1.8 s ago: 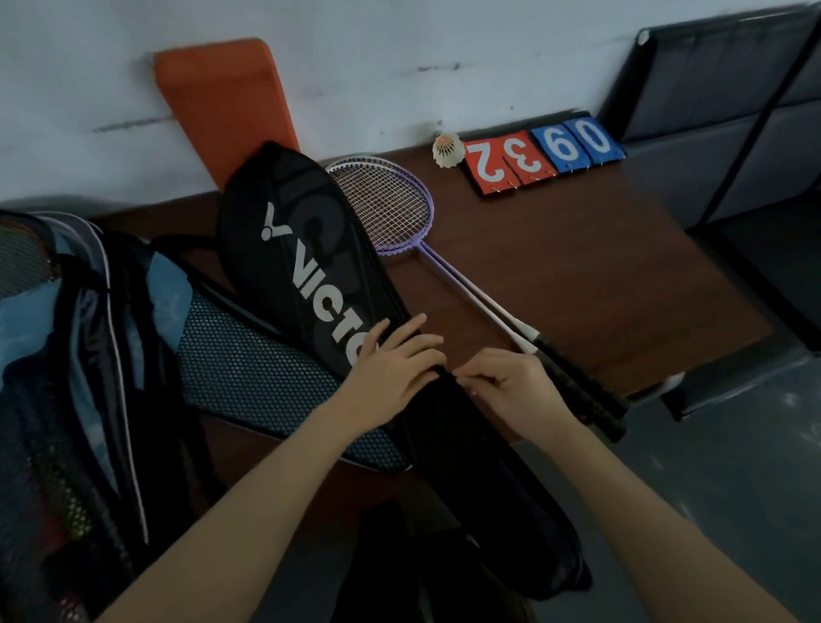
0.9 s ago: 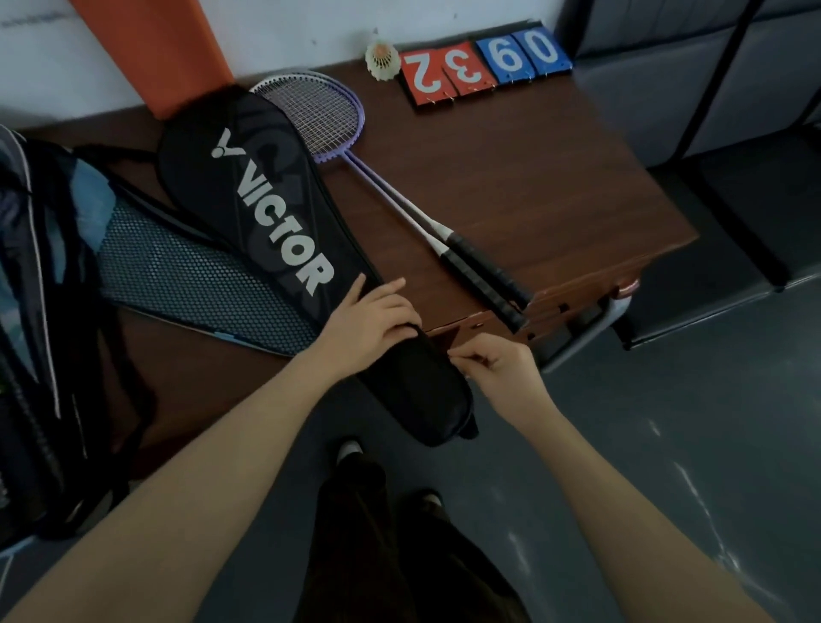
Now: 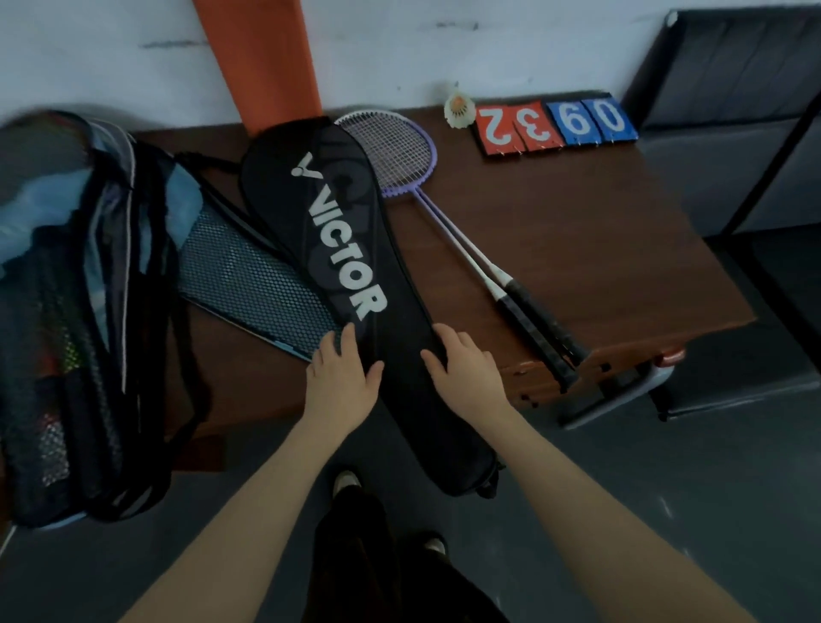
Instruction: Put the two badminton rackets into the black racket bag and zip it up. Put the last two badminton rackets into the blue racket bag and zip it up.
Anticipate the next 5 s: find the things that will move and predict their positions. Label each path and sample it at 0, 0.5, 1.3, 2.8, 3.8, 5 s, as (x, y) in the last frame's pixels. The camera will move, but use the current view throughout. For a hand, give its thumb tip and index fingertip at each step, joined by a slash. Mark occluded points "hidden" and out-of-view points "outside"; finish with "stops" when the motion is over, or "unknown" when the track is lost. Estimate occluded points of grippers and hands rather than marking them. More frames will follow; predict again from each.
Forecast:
black VICTOR racket bag: (359, 289) (349, 289) outside (11, 265) outside (54, 187)
blue mesh racket bag: (246, 280) (246, 280) (246, 280) (247, 278) (192, 252) (362, 235)
left hand: (377, 357)/(346, 319) (370, 336)/(332, 303) (7, 309)/outside (127, 247)/(103, 224) (111, 239)/(89, 213) (339, 182)/(344, 176)
right hand: (426, 348)/(435, 322) (425, 333)/(422, 300) (80, 306)/(77, 272) (205, 206)/(203, 186) (170, 171)/(173, 164) (357, 190)/(355, 174)

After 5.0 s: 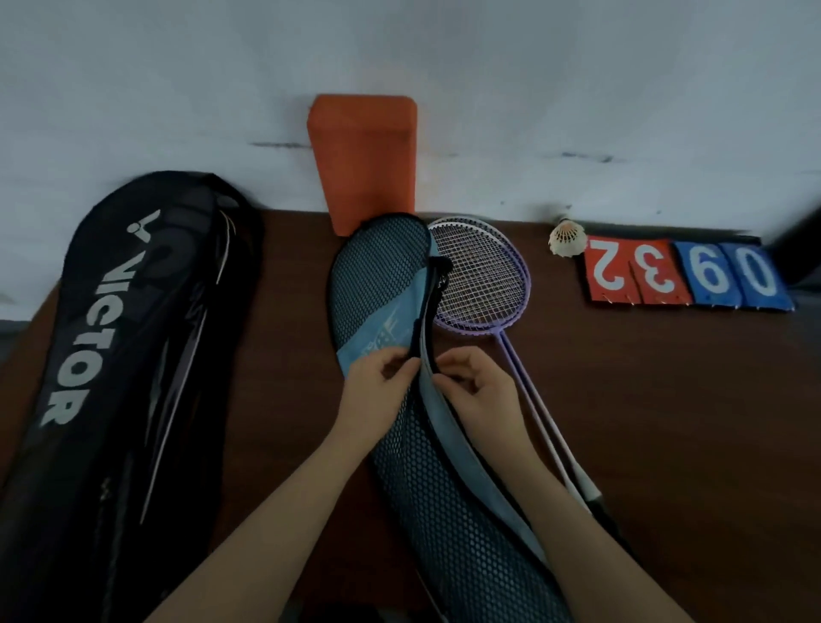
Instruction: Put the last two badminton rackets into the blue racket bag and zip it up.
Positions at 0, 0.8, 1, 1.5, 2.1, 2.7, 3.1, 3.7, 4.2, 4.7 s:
blue mesh racket bag: (430, 443) (408, 462) (412, 465) (414, 462) (411, 453) (397, 446) (393, 456) (371, 487) (378, 488) (345, 466)
pair of purple and white badminton rackets: (523, 379) (517, 370) (520, 372) (526, 369) (522, 376) (549, 447) (496, 483) (447, 465) (444, 454) (399, 414)
left hand: (416, 357)/(423, 354) (406, 391)/(391, 329) (409, 390)/(393, 332) (418, 390)/(402, 334) (415, 380)/(397, 334) (400, 366)/(382, 325) (401, 382)/(398, 331) (396, 401)/(394, 351) (382, 419)/(391, 368) (387, 470)/(349, 430)
right hand: (435, 376)/(437, 365) (527, 399)/(540, 375) (531, 407)/(536, 383) (537, 402)/(541, 380) (538, 415)/(535, 381) (572, 502)/(561, 457) (530, 536)/(509, 495) (473, 510)/(456, 471) (468, 495)/(455, 459) (415, 450)/(411, 421)

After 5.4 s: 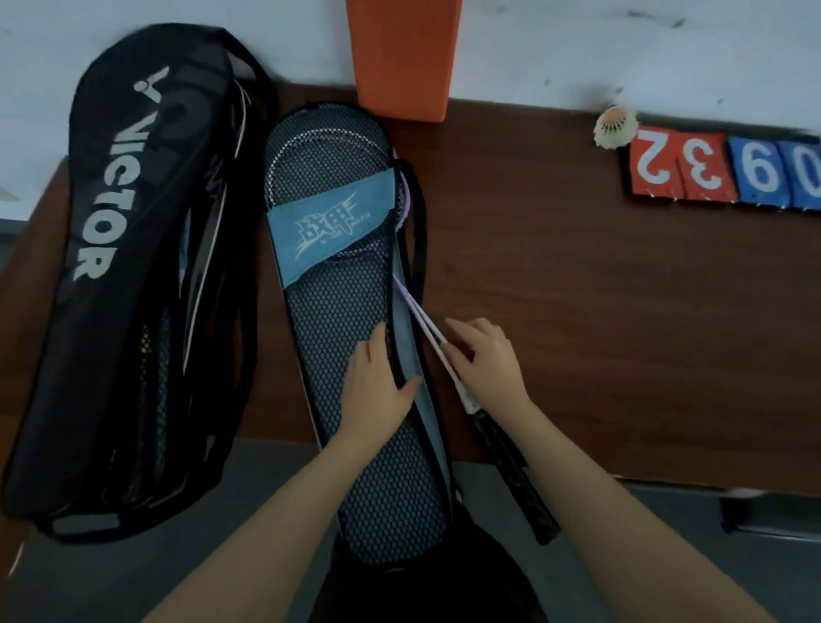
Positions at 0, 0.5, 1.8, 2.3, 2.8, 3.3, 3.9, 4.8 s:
blue mesh racket bag: (359, 328) (364, 338) (346, 363) (339, 372) (330, 370) (346, 375) (355, 386) (411, 348)
pair of purple and white badminton rackets: (418, 312) (421, 316) (384, 321) (374, 322) (365, 319) (374, 302) (369, 294) (395, 296)
left hand: (418, 372)/(379, 322) (443, 431)/(411, 390) (382, 467)/(397, 429) (407, 514)/(379, 442) (392, 516)/(390, 458) (454, 526)/(426, 441) (439, 566)/(427, 496) (495, 470)/(484, 414)
right hand: (444, 341)/(448, 316) (488, 454)/(508, 394) (456, 492)/(451, 467) (431, 525)/(428, 504) (424, 533)/(428, 497) (483, 573)/(474, 530) (472, 523)/(477, 528) (560, 459)/(554, 443)

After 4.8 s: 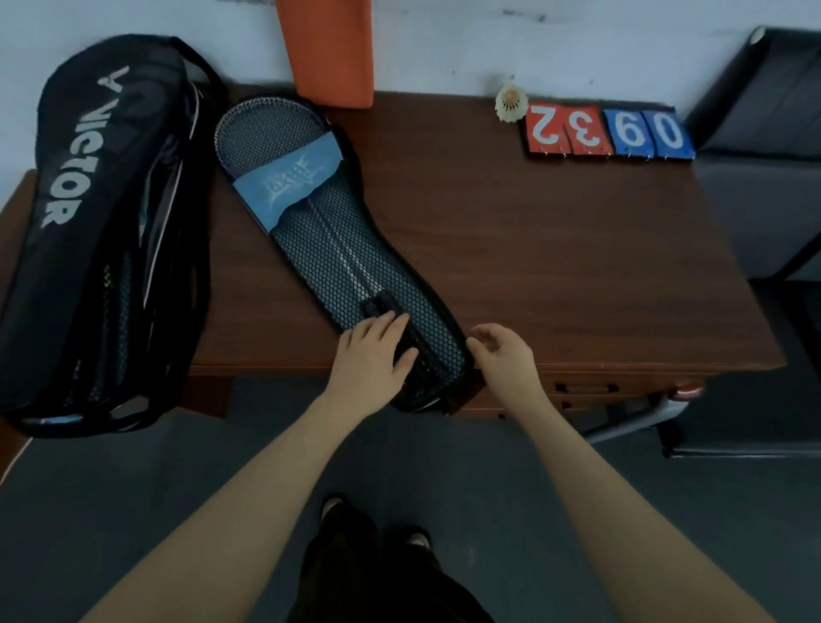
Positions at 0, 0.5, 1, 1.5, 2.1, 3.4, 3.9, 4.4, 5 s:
blue mesh racket bag: (336, 251) (334, 238) (321, 216) (308, 205) (311, 201) (319, 195) (334, 211) (351, 223) (360, 222)
left hand: (414, 345)/(404, 307) (330, 198)/(324, 179) (315, 123)/(316, 105) (321, 131)/(322, 135) (319, 123)/(322, 132) (326, 116)/(328, 128) (351, 164)/(353, 167) (383, 177)/(387, 175) (403, 200)/(400, 204)
right hand: (469, 338)/(468, 331) (385, 198)/(383, 196) (341, 136)/(341, 137) (347, 129)/(346, 132) (331, 131)/(335, 126) (365, 136)/(365, 151) (377, 163)/(371, 168) (421, 203)/(414, 205) (473, 249)/(465, 245)

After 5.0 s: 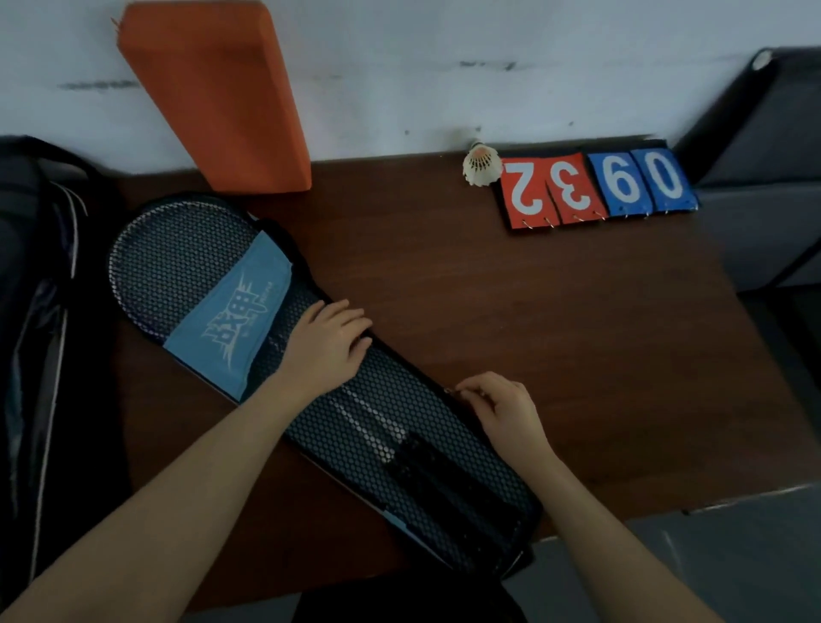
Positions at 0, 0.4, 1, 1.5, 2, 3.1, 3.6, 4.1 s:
blue mesh racket bag: (318, 379) (319, 374) (330, 358) (336, 358) (313, 353) outside outside outside
pair of purple and white badminton rackets: (327, 385) (327, 385) (311, 349) (316, 346) (320, 343) (121, 395) outside (28, 384)
left hand: (368, 340)/(366, 333) (424, 387)/(423, 386) (499, 403)/(497, 402) (479, 395)/(470, 366) (326, 383)/(274, 356) outside outside outside
right hand: (466, 393)/(455, 389) (492, 411)/(481, 412) (566, 455)/(554, 452) (537, 449)/(534, 443) (386, 339)/(383, 305) (40, 443)/(21, 399) outside outside

